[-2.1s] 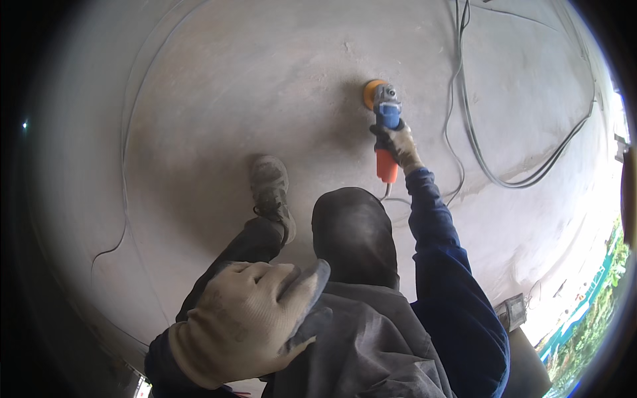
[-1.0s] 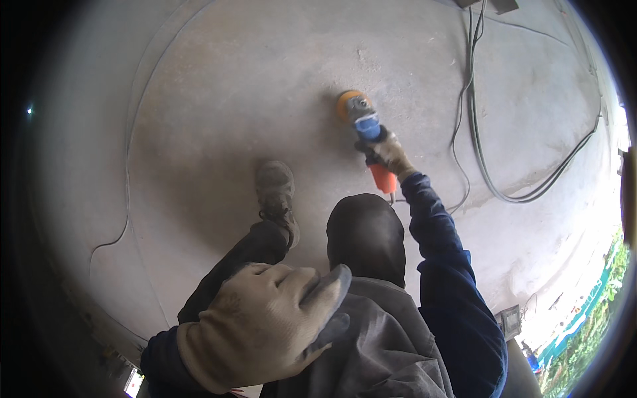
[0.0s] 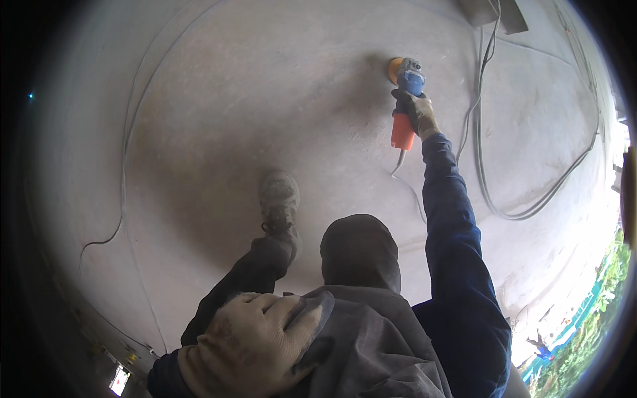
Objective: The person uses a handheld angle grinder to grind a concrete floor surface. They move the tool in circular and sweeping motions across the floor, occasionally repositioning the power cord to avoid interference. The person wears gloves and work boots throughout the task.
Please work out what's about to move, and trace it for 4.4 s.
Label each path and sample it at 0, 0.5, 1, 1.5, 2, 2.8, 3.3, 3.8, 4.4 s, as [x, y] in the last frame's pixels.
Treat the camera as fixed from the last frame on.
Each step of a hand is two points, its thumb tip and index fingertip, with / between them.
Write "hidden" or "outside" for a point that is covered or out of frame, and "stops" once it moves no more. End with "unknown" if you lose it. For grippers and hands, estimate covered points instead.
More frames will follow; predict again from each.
blue and orange angle grinder: [407, 99] [398, 97] [406, 116] [386, 139] [359, 130] [383, 91] [350, 112] [302, 164] [376, 139]
left hand: [316, 362]/[308, 308] [321, 368]/[315, 309] [315, 366]/[313, 306] [335, 356]/[340, 297] [337, 371]/[331, 311] [301, 358]/[291, 299] [302, 362]/[294, 298] [306, 368]/[294, 312] [267, 346]/[248, 295]
right hand: [393, 93]/[400, 95] [383, 92]/[389, 93] [385, 113]/[390, 112] [370, 138]/[378, 135] [345, 134]/[355, 129] [368, 85]/[374, 88] [339, 113]/[345, 109] [289, 175]/[299, 162] [359, 141]/[368, 136]

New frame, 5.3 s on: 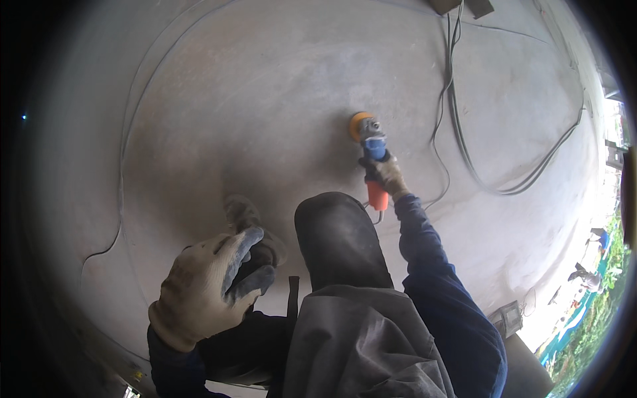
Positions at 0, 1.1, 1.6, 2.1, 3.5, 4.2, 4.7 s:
blue and orange angle grinder: [374, 157] [404, 140] [418, 144] [406, 151] [368, 126] [405, 119] [400, 109]
left hand: [258, 283]/[255, 233] [262, 287]/[252, 241] [263, 283]/[260, 235] [246, 278]/[247, 237] [244, 284]/[240, 234] [240, 293]/[237, 245] [237, 295]/[231, 249]
right hand: [361, 159]/[369, 156] [390, 138]/[396, 139] [406, 139]/[410, 140] [396, 148]/[400, 147] [354, 126]/[363, 124] [391, 116]/[396, 118] [388, 102]/[394, 106]

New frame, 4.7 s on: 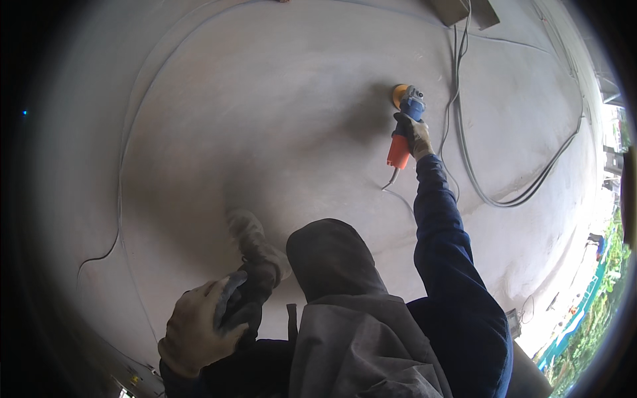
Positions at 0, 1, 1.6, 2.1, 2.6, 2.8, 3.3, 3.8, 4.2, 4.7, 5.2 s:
blue and orange angle grinder: [407, 122] [306, 106] [337, 92] [225, 167] [278, 105] [261, 175] [281, 163] [320, 206] [308, 219] [375, 201] [355, 239]
left hand: [244, 328]/[235, 280] [245, 339]/[232, 285] [241, 351]/[231, 291] [256, 359]/[232, 305] [241, 356]/[215, 317] [239, 348]/[213, 308] [220, 348]/[205, 325] [204, 389]/[182, 371] [231, 345]/[214, 319] [147, 257]/[150, 250] [153, 246]/[155, 240]
right hand: [396, 115]/[400, 119] [297, 112]/[304, 108] [323, 88]/[330, 92] [218, 170]/[226, 161] [262, 107]/[270, 108] [253, 184]/[259, 171] [269, 174]/[275, 165] [313, 219]/[319, 207] [333, 233]/[333, 220] [362, 212]/[368, 198] [352, 256]/[352, 238]

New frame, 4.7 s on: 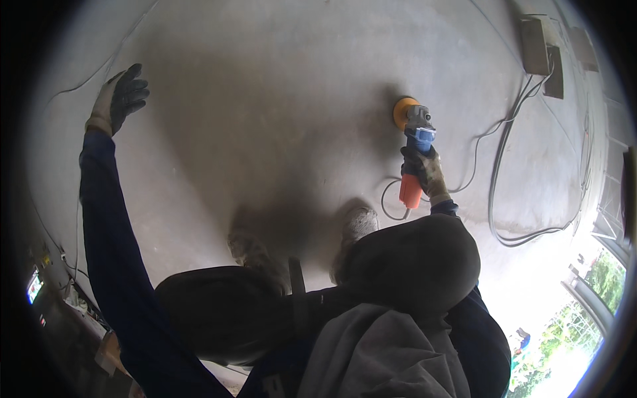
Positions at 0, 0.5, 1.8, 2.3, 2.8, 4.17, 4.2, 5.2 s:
blue and orange angle grinder: [418, 150] [378, 178] [362, 196] [414, 108] [418, 116] [345, 141] [350, 136] [271, 160]
left hand: [136, 64]/[141, 68] [151, 60]/[154, 62] [163, 64]/[162, 67] [158, 87]/[158, 92] [163, 76]/[163, 79] [146, 92]/[149, 96] [145, 93]/[149, 97] [151, 84]/[154, 85]
right hand: [402, 153]/[409, 145] [366, 194]/[373, 177] [359, 211]/[364, 188] [401, 106]/[404, 105] [403, 118]/[407, 115] [326, 162]/[332, 149] [334, 151]/[339, 140] [267, 174]/[274, 154]

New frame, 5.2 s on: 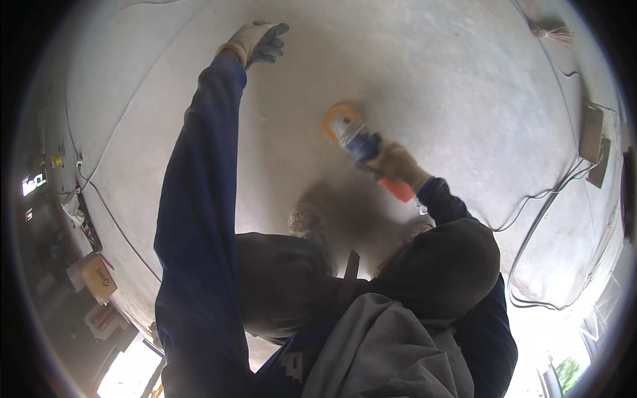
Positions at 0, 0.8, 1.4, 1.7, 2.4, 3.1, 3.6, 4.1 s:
blue and orange angle grinder: [368, 151] [399, 92] [284, 145] [291, 77] [329, 60] [358, 89] [454, 72] [342, 36]
left hand: [285, 25]/[280, 29] [223, 79]/[220, 79] [292, 202]/[288, 196] [286, 210]/[285, 207] [249, 114]/[235, 108] [282, 101]/[248, 84] [280, 105]/[245, 88] [298, 98]/[267, 76]
right hand: [361, 161]/[370, 147] [388, 101]/[395, 92] [284, 157]/[288, 141] [281, 86]/[290, 82] [314, 62]/[323, 59] [342, 93]/[358, 87] [445, 61]/[447, 67] [336, 35]/[348, 34]

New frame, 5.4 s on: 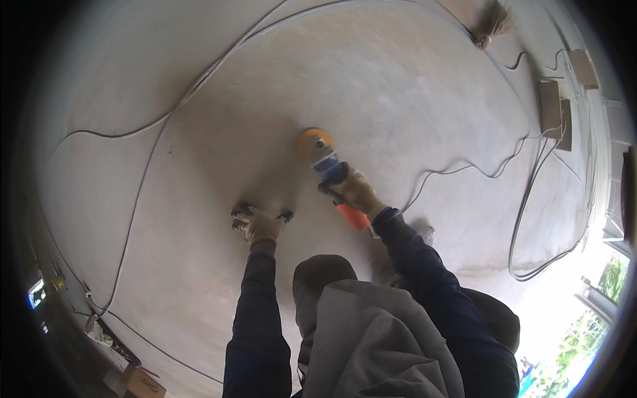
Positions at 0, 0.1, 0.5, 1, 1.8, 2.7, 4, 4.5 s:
blue and orange angle grinder: [333, 176] [335, 181] [380, 167] [261, 115] [247, 139] [285, 181] [435, 66] [335, 99]
left hand: [284, 217]/[246, 206] [283, 216]/[246, 204] [288, 211]/[247, 201] [296, 214]/[258, 202] [300, 215]/[262, 203] [292, 213]/[251, 202] [384, 137]/[359, 128] [317, 154]/[272, 147]
right hand: [323, 185]/[333, 174] [324, 192]/[335, 181] [368, 168]/[372, 164] [249, 116]/[258, 113] [235, 145]/[243, 139] [278, 191]/[289, 169] [425, 66]/[428, 70] [328, 106]/[333, 99]

